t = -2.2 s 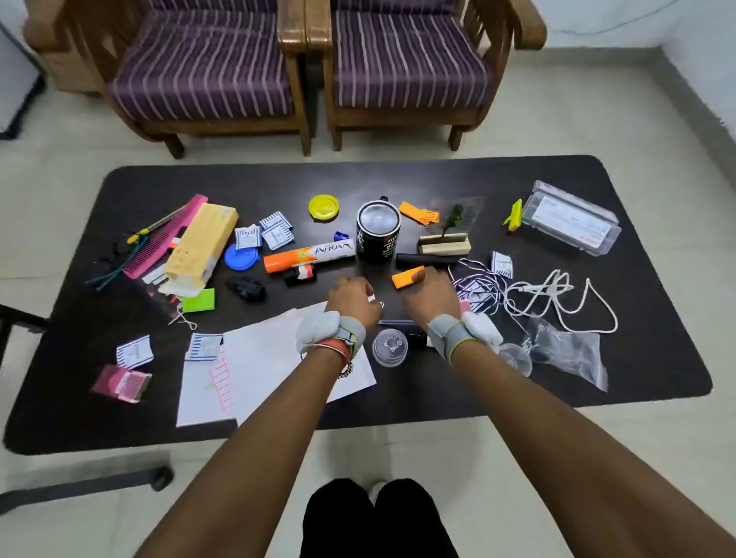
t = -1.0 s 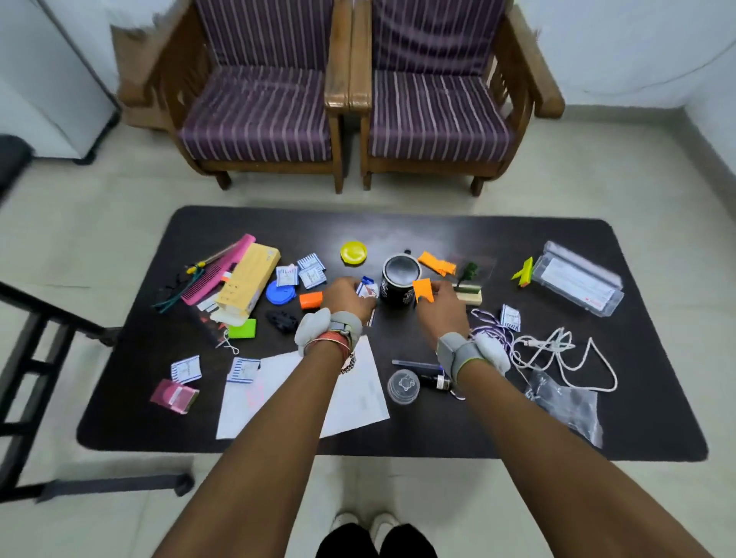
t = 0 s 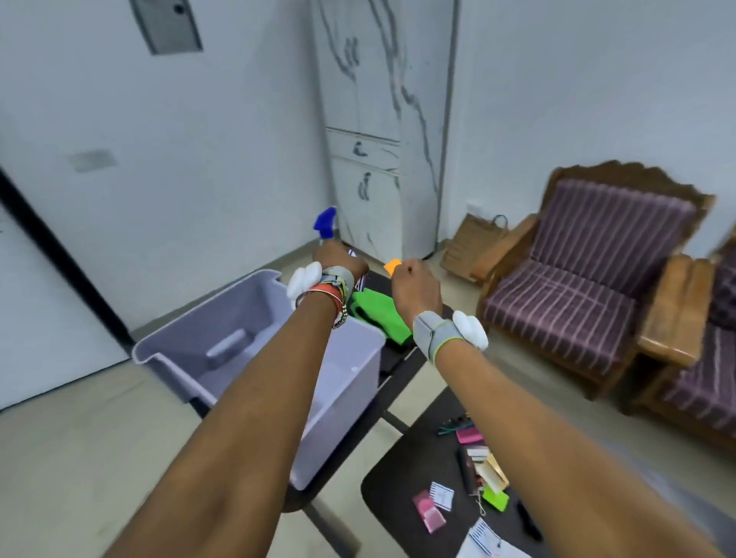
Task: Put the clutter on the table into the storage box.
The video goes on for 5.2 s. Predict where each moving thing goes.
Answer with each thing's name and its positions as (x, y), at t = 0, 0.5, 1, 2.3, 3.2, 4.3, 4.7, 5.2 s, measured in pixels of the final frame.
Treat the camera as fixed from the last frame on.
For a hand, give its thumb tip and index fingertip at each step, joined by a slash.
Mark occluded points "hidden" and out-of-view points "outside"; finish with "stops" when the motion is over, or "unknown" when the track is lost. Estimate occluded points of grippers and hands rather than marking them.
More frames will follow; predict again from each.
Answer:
orange plastic clip: (392, 267) (312, 331) (319, 370) stops
yellow cardboard box: (524, 460) (524, 460) (524, 460) (524, 460) (544, 452) (338, 232) (259, 302) (260, 356)
white tube with orange cap: (595, 539) (595, 539) (595, 539) (595, 539) (609, 533) (414, 297) (305, 335) (304, 375)
left hand: (360, 266)/(357, 268) (292, 317)/(281, 320) (313, 279)/(310, 273) (537, 485)/(529, 462) (540, 483)/(525, 437) (353, 266)/(314, 252) (281, 316)/(244, 315) (277, 290)/(265, 286)
right hand: (403, 267)/(396, 273) (304, 328)/(315, 330) (326, 290)/(313, 287) (595, 534)/(594, 522) (587, 515)/(596, 503) (395, 254)/(407, 283) (285, 306)/(299, 317) (305, 282)/(299, 286)

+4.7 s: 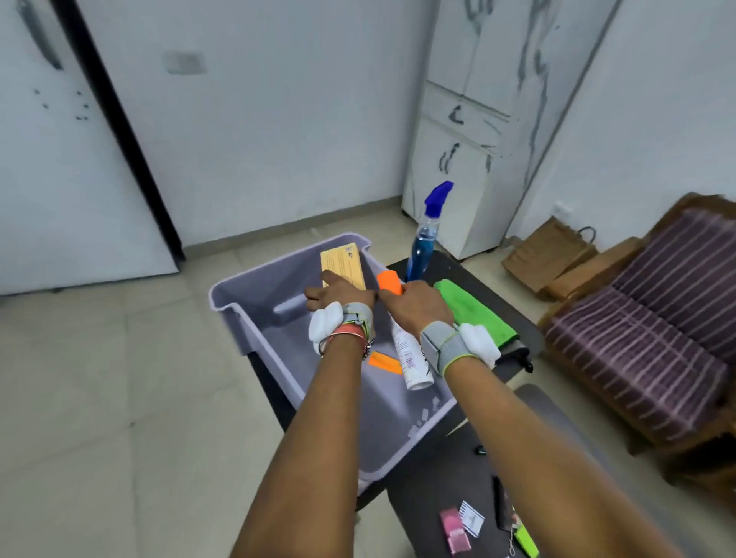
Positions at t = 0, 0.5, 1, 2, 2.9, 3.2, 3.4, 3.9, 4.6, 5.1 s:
yellow cardboard box: (343, 268) (342, 334) stops
white tube with orange cap: (404, 330) (382, 372) stops
blue-striped white sachet: (589, 535) (589, 535) (589, 535) (589, 535) (601, 543) (575, 499) (559, 491) (566, 501) (661, 444) (485, 271)
pair of blue-striped sachets: (614, 556) (614, 556) (614, 556) (614, 556) (615, 555) (611, 548) (597, 531) (591, 531) (726, 490) (558, 307)
left hand: (376, 297)/(331, 283) (376, 265)/(360, 255) (595, 359)/(590, 344) (615, 537)/(616, 524) (603, 539)/(609, 539) (579, 495)/(575, 492) (563, 488)/(557, 482) (571, 497)/(574, 498) (694, 451)/(688, 441) (500, 278)/(494, 269)
right hand: (385, 289)/(396, 304) (413, 266)/(404, 269) (664, 392)/(646, 387) outside (616, 555)/(620, 550) (610, 541)/(615, 542) (594, 523)/(599, 524) (589, 521)/(594, 525) (715, 479)/(719, 474) (538, 311)/(550, 317)

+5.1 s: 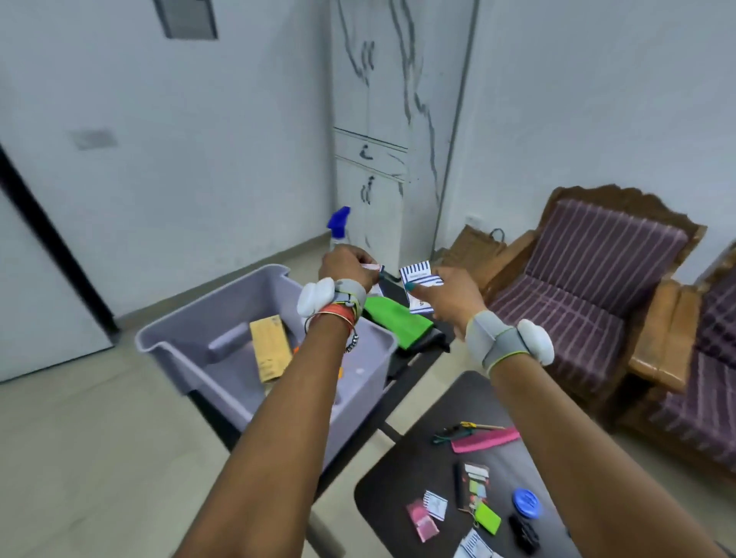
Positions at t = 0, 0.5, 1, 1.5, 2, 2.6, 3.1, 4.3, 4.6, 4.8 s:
blue-striped white sachet: (373, 270) (346, 322) (324, 363) stops
pair of blue-striped sachets: (420, 283) (309, 334) (342, 375) stops
pink comb: (485, 439) (485, 439) (485, 439) (485, 439) (485, 439) (485, 439) (485, 439) (494, 439) (517, 440) (539, 435)
teal-framed glasses: (450, 435) (450, 435) (450, 435) (450, 435) hidden hidden hidden hidden (492, 430) (504, 415)
thin yellow-handled tool: (478, 426) (478, 426) (478, 426) (478, 426) (478, 426) (478, 426) (478, 426) (495, 424) (508, 397) (521, 374)
left hand: (381, 272)/(376, 267) (293, 314)/(289, 313) (300, 292)/(297, 289) (423, 277)/(422, 273) (530, 356)/(531, 355) (536, 432)/(530, 427) (485, 439)/(487, 428) (482, 427)/(478, 425) (502, 410)/(498, 411) (517, 390)/(514, 391)
right hand: (407, 289)/(414, 291) (313, 341)/(320, 343) (314, 320)/(318, 326) (442, 283)/(438, 292) (553, 365)/(545, 373) (547, 438)/(544, 449) (495, 447)/(493, 451) (487, 437)/(488, 443) (514, 440)/(516, 445) (538, 433)/(539, 439)

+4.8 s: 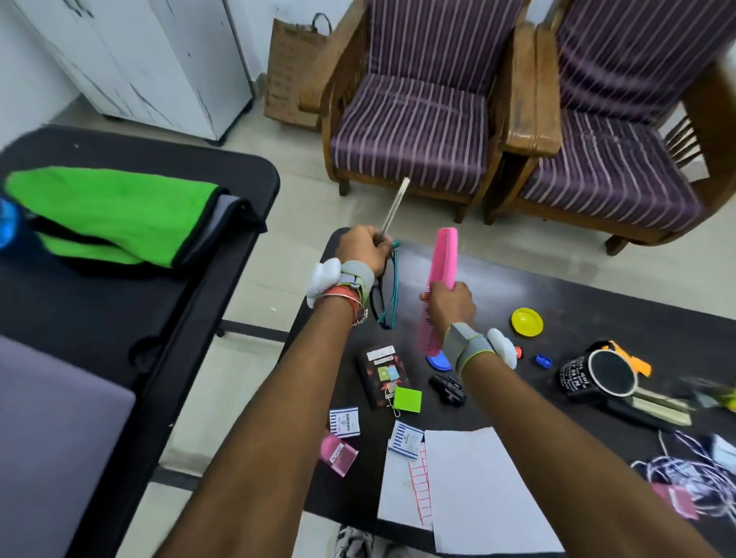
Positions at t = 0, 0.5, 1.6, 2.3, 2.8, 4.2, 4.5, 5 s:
pink comb: (438, 288) (450, 215) outside hidden hidden hidden hidden hidden
teal-framed glasses: (386, 288) (365, 216) outside hidden hidden hidden hidden hidden
thin yellow-handled tool: (392, 212) (350, 51) outside outside outside hidden hidden hidden
white paper sheets: (469, 491) (469, 491) (469, 491) (469, 491) (469, 491) (469, 491) (490, 498) (463, 477)
left hand: (393, 240)/(390, 242) (353, 105)/(345, 125) outside outside unknown
right hand: (435, 284)/(438, 287) (447, 193)/(443, 204) outside outside unknown

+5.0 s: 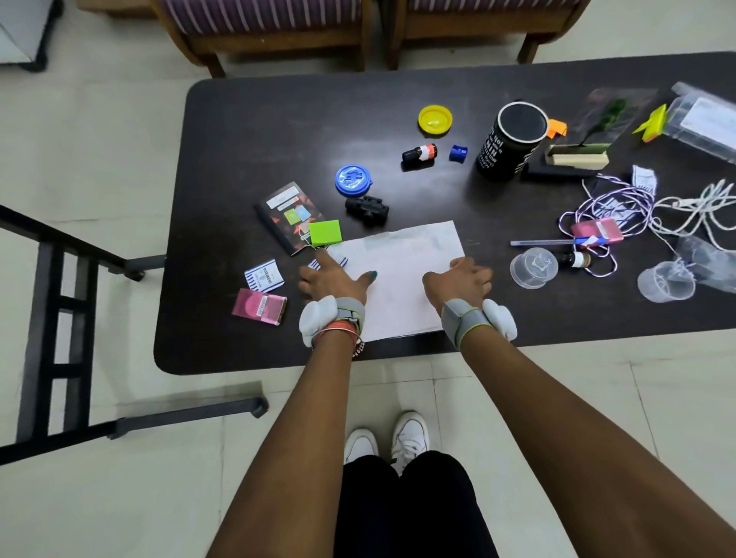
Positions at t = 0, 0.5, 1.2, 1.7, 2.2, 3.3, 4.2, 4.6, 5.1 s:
white paper sheets: (397, 280) (407, 288) (412, 263) (418, 227) (446, 222) (472, 135) hidden hidden hidden
blue-striped white sachet: (328, 262) (328, 262) (414, 251) (445, 214) (473, 212) (517, 98) hidden hidden hidden
green sticky note pad: (325, 232) (325, 232) (325, 230) (320, 227) (324, 228) (273, 147) hidden hidden hidden
left hand: (373, 272)/(323, 255) (383, 278)/(359, 275) (379, 254)/(364, 241) (379, 229)/(371, 217) (373, 211)/(362, 216) (281, 130)/(278, 124) unknown
right hand: (437, 281)/(455, 266) (448, 285)/(476, 269) (475, 265)/(514, 274) (485, 222)/(496, 269) (473, 212)/(488, 215) (518, 91)/(524, 102) unknown

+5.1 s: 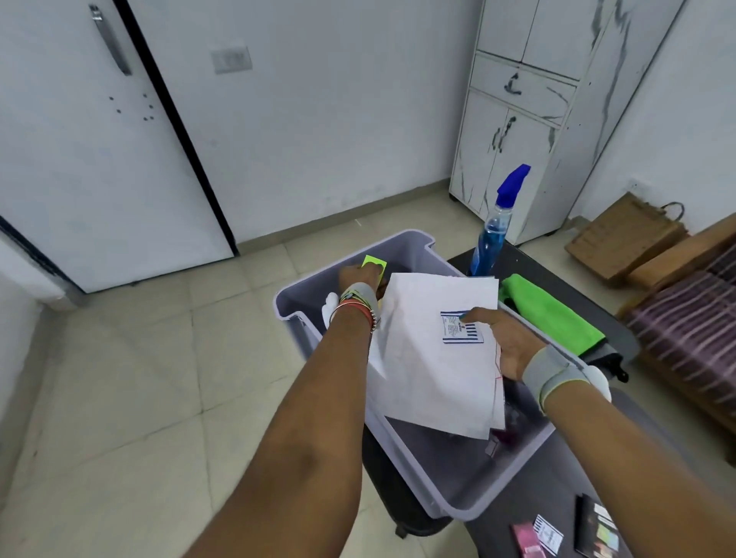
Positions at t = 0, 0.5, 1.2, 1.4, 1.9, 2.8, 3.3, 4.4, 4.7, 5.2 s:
white paper sheets: (437, 351) (428, 372) (437, 372) stops
blue-striped white sachet: (461, 327) (397, 404) stops
green sticky note pad: (374, 266) (366, 294) (356, 330) stops
dark printed packet: (598, 528) (598, 528) (598, 528) (598, 528) (598, 528) (610, 541) (610, 541) outside (685, 320) (436, 277)
black plastic clip: outside outside outside outside outside outside outside outside outside (504, 330)
left hand: (381, 271)/(380, 269) (389, 271)/(373, 276) (589, 251)/(584, 244) outside outside (631, 548)/(617, 523) (621, 557)/(595, 508) outside (735, 366)/(691, 324) (431, 275)/(419, 273)
right hand: (460, 324)/(450, 321) (439, 323)/(449, 322) (670, 288)/(671, 279) outside outside outside outside outside outside (496, 310)/(492, 329)

